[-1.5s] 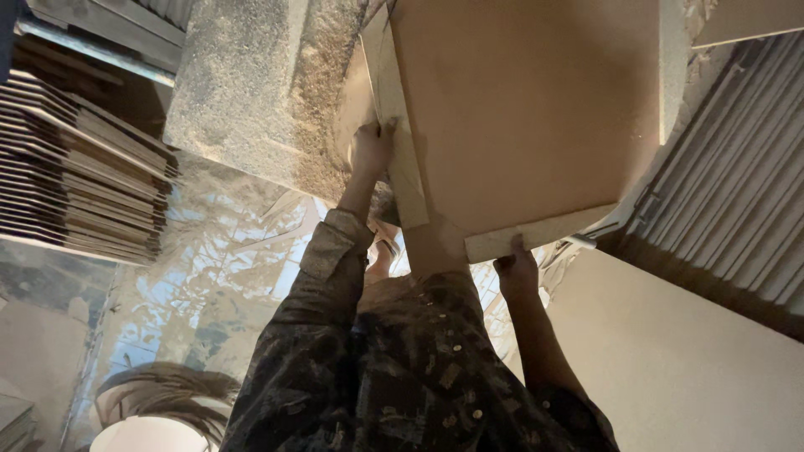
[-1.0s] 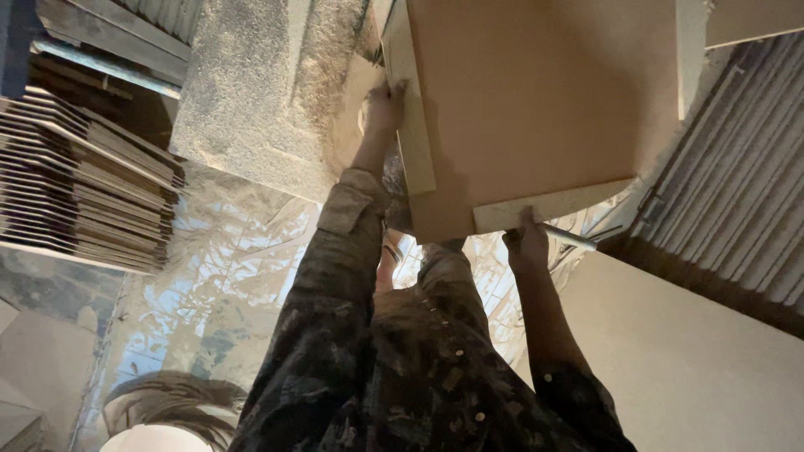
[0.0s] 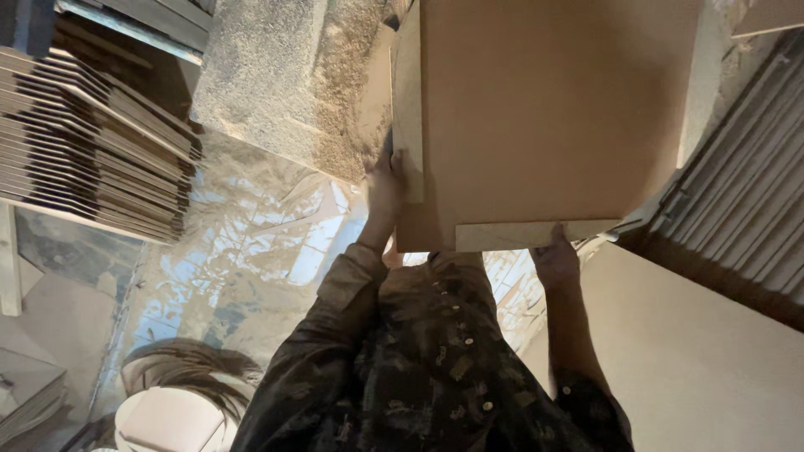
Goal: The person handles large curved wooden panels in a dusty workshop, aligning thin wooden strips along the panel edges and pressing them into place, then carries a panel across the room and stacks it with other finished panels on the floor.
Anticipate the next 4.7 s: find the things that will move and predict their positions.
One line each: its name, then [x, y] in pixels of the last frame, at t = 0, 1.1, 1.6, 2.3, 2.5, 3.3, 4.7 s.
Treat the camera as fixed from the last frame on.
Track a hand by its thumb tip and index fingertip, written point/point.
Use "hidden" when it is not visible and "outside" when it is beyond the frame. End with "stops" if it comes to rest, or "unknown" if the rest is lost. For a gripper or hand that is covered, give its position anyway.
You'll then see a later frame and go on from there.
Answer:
rounded brown panel with pale edge strips: [550, 100] [555, 98] [557, 93] [543, 100] [548, 93] [559, 78] [547, 108]
left hand: [397, 148]/[391, 139] [386, 107]/[383, 116] [377, 99]/[372, 116] [394, 194]/[389, 202] [412, 184]/[413, 201] [407, 143]/[400, 162] [396, 150]/[396, 171]
right hand: [563, 223]/[549, 214] [536, 228]/[524, 217] [517, 222]/[500, 215] [529, 227]/[522, 213] [526, 225]/[520, 212] [516, 205]/[510, 193] [641, 202]/[623, 189]

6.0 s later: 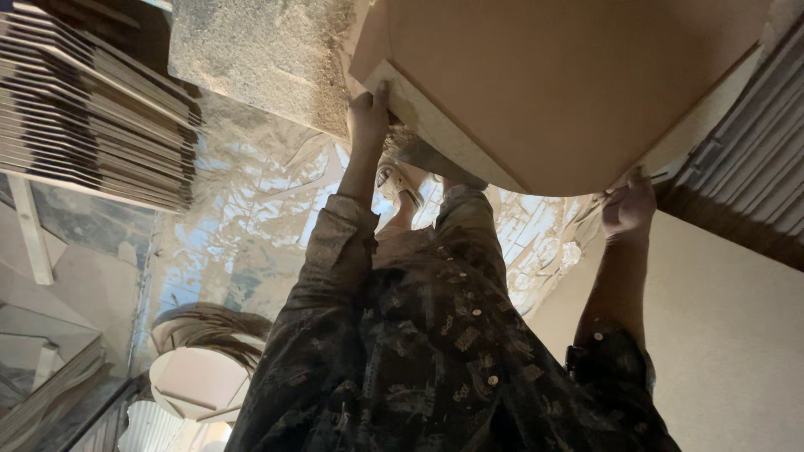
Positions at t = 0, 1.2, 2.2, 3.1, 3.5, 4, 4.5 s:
rounded brown panel with pale edge strips: [565, 44] [552, 41] [554, 47] [548, 41] [555, 31] [565, 23] outside
left hand: [384, 82]/[391, 105] [405, 68]/[400, 88] [398, 76]/[395, 97] [407, 44]/[405, 65] [413, 52]/[404, 67] [417, 33]/[407, 57] outside/[417, 1]
right hand: [641, 164]/[633, 151] [588, 182]/[581, 167] [616, 172]/[608, 163] [586, 170]/[575, 160] [570, 172]/[553, 165] [569, 173]/[553, 163] [584, 142]/[571, 132]

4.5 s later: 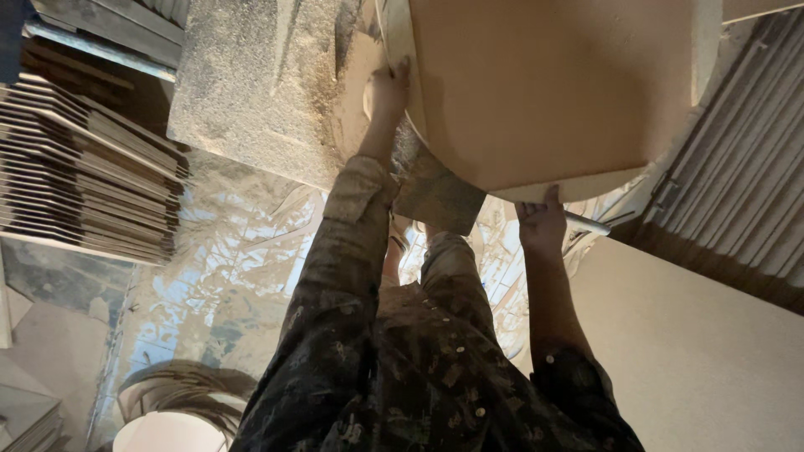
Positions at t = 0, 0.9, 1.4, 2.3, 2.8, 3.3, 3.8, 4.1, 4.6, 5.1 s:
rounded brown panel with pale edge strips: [550, 60] [534, 90] [537, 93] [538, 85] [536, 93] [527, 88] [553, 160] [519, 153] [353, 281] [324, 426]
left hand: [410, 49]/[400, 68] [403, 112]/[394, 121] [399, 97]/[389, 112] [398, 90]/[389, 112] [389, 89]/[380, 110] [396, 93]/[384, 108] [437, 177]/[447, 177] [435, 228]/[431, 214] [348, 370]/[355, 353] outside
right hand: [557, 188]/[545, 179] [523, 215]/[518, 206] [496, 212]/[486, 210] [468, 201]/[450, 197] [452, 207]/[438, 202] [456, 199]/[437, 199] [544, 280]/[529, 274] [572, 263]/[555, 258] [453, 265]/[441, 254] [323, 410]/[325, 404]

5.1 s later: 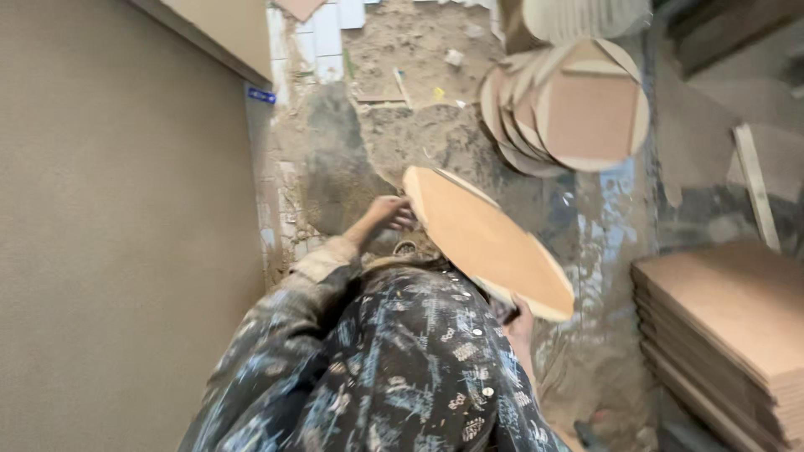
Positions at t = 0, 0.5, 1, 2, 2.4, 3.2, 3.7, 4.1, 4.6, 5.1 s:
rounded brown panel with pale edge strips: [487, 244] [444, 97] outside outside outside hidden hidden hidden hidden hidden
left hand: [414, 193]/[418, 204] [305, 217]/[297, 227] [305, 145]/[310, 156] [301, 67]/[308, 82] [314, 24]/[324, 43] [457, 98]/[471, 96] [478, 95]/[492, 90] [547, 147]/[542, 142] [605, 106]/[596, 99] [660, 116]/[653, 113]
right hand: [513, 293]/[508, 290] [469, 113]/[464, 115] outside outside outside [287, 54]/[288, 62] [324, 152]/[320, 151] [423, 294]/[406, 290] [670, 300]/[670, 322] [772, 305]/[776, 339]

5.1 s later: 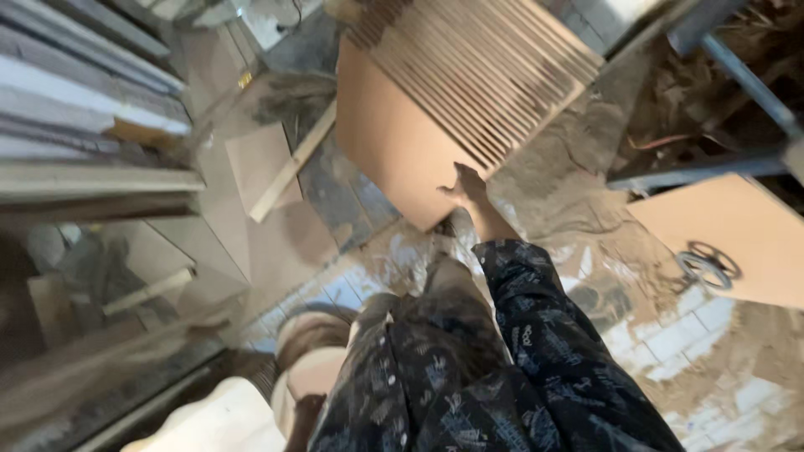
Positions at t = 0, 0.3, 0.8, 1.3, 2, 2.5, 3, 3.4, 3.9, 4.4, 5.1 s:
square brown panel with pale edge strips: [396, 144] [391, 135] [372, 153] [384, 242] [504, 419] outside outside outside outside outside outside
left hand: [332, 384]/[329, 382] [293, 340]/[290, 342] [221, 229]/[212, 228] [378, 236]/[381, 235] [521, 439]/[525, 433] [694, 349]/[719, 351] [731, 304]/[708, 277] outside outside outside outside
right hand: [429, 187]/[454, 152] [425, 153]/[454, 123] [382, 172]/[394, 163] [399, 298]/[404, 286] [443, 444]/[430, 418] outside outside outside outside outside outside

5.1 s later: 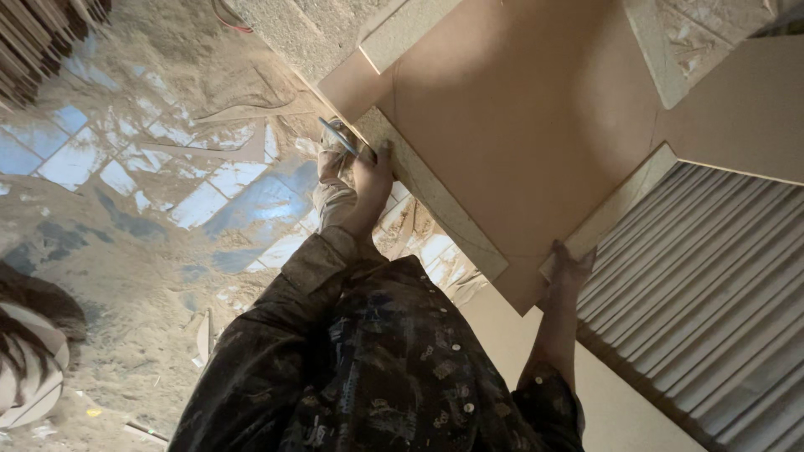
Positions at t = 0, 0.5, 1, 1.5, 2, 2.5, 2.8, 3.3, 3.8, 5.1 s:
square brown panel with pale edge strips: [515, 116] [512, 116] [501, 116] [515, 111] [514, 104] [524, 101] [532, 96] [571, 72] [586, 51] [526, 117]
left hand: [385, 144]/[389, 155] [392, 125]/[393, 145] [383, 131]/[385, 146] [389, 108]/[391, 121] [400, 113]/[394, 116] [407, 109]/[397, 113] [406, 98]/[396, 101] [453, 21]/[439, 37] outside/[462, 8] [395, 99]/[385, 114]
right hand: [556, 245]/[586, 236] [554, 247]/[580, 239] [548, 245]/[573, 232] [544, 246]/[566, 237] [533, 240]/[555, 233] [535, 236]/[559, 226] [535, 230]/[551, 225] [558, 197]/[583, 200] [573, 184]/[600, 193] [529, 237]/[549, 235]

